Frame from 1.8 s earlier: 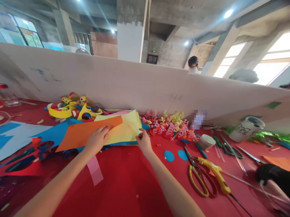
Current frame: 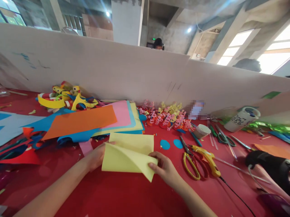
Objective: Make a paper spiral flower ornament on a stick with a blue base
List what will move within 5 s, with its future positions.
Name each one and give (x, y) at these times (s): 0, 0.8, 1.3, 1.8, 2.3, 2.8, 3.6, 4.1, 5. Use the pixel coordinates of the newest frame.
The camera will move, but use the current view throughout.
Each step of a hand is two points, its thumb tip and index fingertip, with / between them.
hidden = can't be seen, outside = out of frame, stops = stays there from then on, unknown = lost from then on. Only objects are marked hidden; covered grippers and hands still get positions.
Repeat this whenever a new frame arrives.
yellow paper sheet: (129, 156) (136, 156) (138, 162) (137, 161) (138, 161) (138, 162) (140, 166) stops
left hand: (117, 143)/(124, 144) (123, 147)/(126, 145) (126, 151)/(129, 147) (125, 150)/(126, 149) (125, 150)/(128, 147) (126, 151)/(129, 146) (134, 174)/(144, 161) (139, 200)/(152, 185) (139, 203)/(152, 184)
right hand: (148, 163)/(148, 159) (164, 146)/(156, 152) (158, 150)/(158, 151) (159, 149)/(158, 151) (158, 150)/(158, 150) (158, 149)/(158, 150) (157, 155)/(154, 155) (158, 155)/(156, 151) (157, 154)/(155, 151)

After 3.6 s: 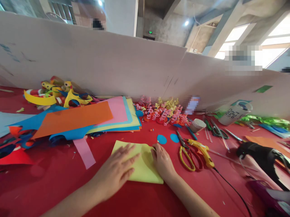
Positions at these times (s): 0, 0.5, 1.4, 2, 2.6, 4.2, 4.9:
yellow paper sheet: (137, 162) (136, 162) (136, 162) (136, 162) (136, 162) (133, 162) (134, 172)
left hand: (131, 169)/(141, 156) (136, 194)/(149, 179) (136, 197)/(149, 178) (137, 197)/(150, 179) (138, 199)/(147, 170) (110, 166)/(120, 148) (116, 134)/(125, 136)
right hand: (153, 150)/(151, 150) (155, 150)/(153, 146) (154, 149)/(152, 146) (149, 158)/(149, 151) (157, 178)/(156, 159) (143, 167)/(144, 164) (146, 149)/(148, 151)

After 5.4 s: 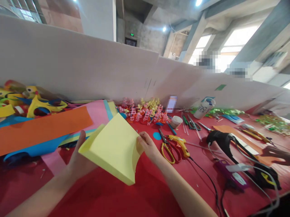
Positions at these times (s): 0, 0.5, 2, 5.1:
yellow paper sheet: (114, 146) (114, 145) (99, 123) (97, 140)
scissors with red and yellow handles: (166, 145) (166, 145) (160, 137) (211, 140)
right hand: (137, 137)/(139, 139) (143, 133)/(144, 135) (162, 134)/(154, 141) (229, 139)/(201, 159)

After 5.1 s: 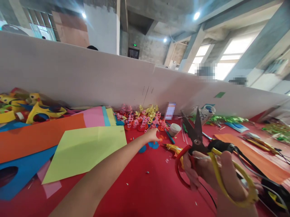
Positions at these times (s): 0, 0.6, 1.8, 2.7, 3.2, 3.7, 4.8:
yellow paper sheet: (88, 151) (88, 151) (88, 151) (92, 151) (89, 153) (78, 154) (65, 126)
scissors with red and yellow handles: (204, 154) (190, 152) (180, 143) (137, 151) (122, 157) (122, 160) (112, 173)
pink spiral ornament with orange base: (158, 134) (160, 124) (161, 121) hidden hidden hidden hidden
left hand: (160, 137)/(159, 133) (162, 136)/(161, 122) (164, 131)/(168, 130) (81, 142)/(71, 135) (71, 149)/(66, 138) (59, 155)/(66, 145) (45, 144)/(46, 137)
right hand: (223, 154)/(195, 174) (202, 150)/(183, 167) (190, 139)/(172, 152) (136, 143)/(133, 160) (122, 148)/(115, 166) (122, 150)/(114, 167) (107, 173)/(113, 186)

